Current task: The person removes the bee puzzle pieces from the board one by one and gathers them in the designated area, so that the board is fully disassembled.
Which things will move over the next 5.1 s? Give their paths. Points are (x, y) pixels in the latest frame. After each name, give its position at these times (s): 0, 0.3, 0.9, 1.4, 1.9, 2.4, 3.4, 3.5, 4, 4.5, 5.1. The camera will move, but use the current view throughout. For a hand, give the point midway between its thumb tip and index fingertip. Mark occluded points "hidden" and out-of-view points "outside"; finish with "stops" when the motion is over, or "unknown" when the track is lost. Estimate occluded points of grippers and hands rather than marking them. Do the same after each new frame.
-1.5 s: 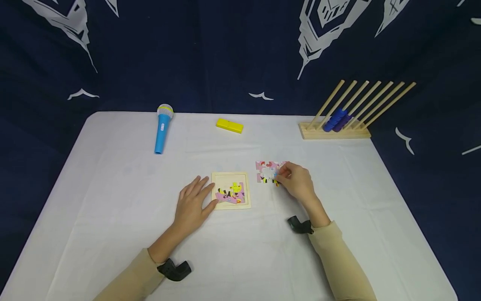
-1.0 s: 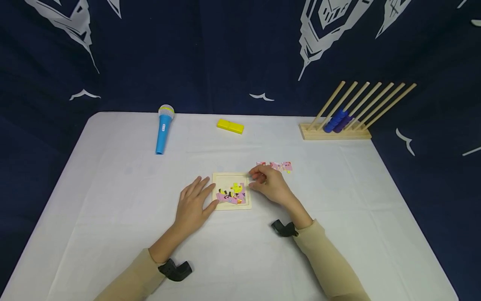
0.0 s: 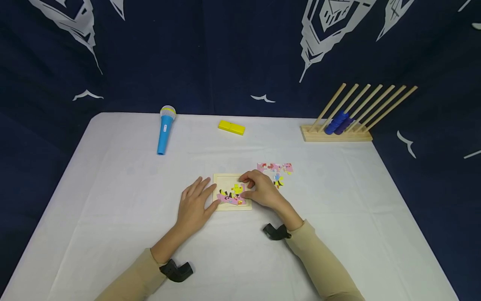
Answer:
yellow bee head puzzle piece: (239, 189) (239, 189) (239, 189) (238, 189) (238, 187) (267, 173) (290, 180) stops
right hand: (245, 188) (244, 189) (245, 190) (246, 190) (246, 184) (274, 168) (299, 178) (300, 178) (291, 172) (236, 184) (228, 194)

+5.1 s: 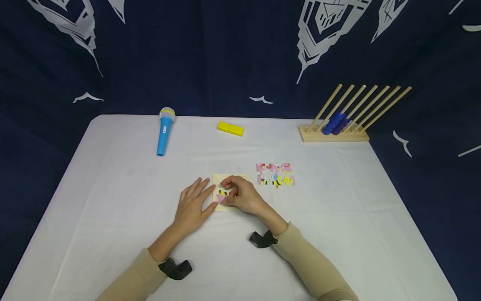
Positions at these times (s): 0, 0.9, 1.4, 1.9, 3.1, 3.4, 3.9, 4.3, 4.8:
pink corner puzzle piece with bee tail: (222, 196) (222, 197) (221, 196) (238, 182) (264, 194) stops
right hand: (227, 194) (227, 198) (227, 196) (245, 184) (272, 190) (261, 187) (238, 193) (238, 195) (238, 198)

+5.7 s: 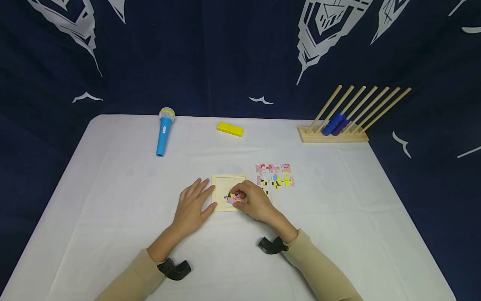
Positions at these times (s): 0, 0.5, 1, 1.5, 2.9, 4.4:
pink edge puzzle piece with bee legs: (231, 198) (232, 195) (270, 187) (277, 192) hidden (277, 195)
right hand: (238, 200) (240, 195) (276, 189) (284, 192) (250, 190) (243, 198)

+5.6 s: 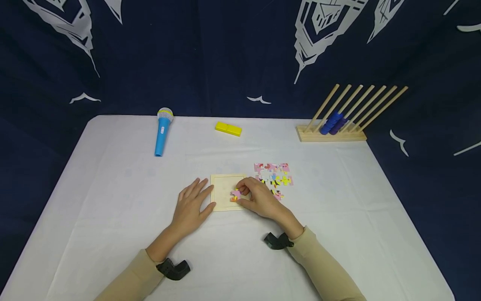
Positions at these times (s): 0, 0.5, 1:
pink corner puzzle piece with orange patch: (236, 195) (268, 186) hidden
right hand: (243, 195) (277, 188) unknown

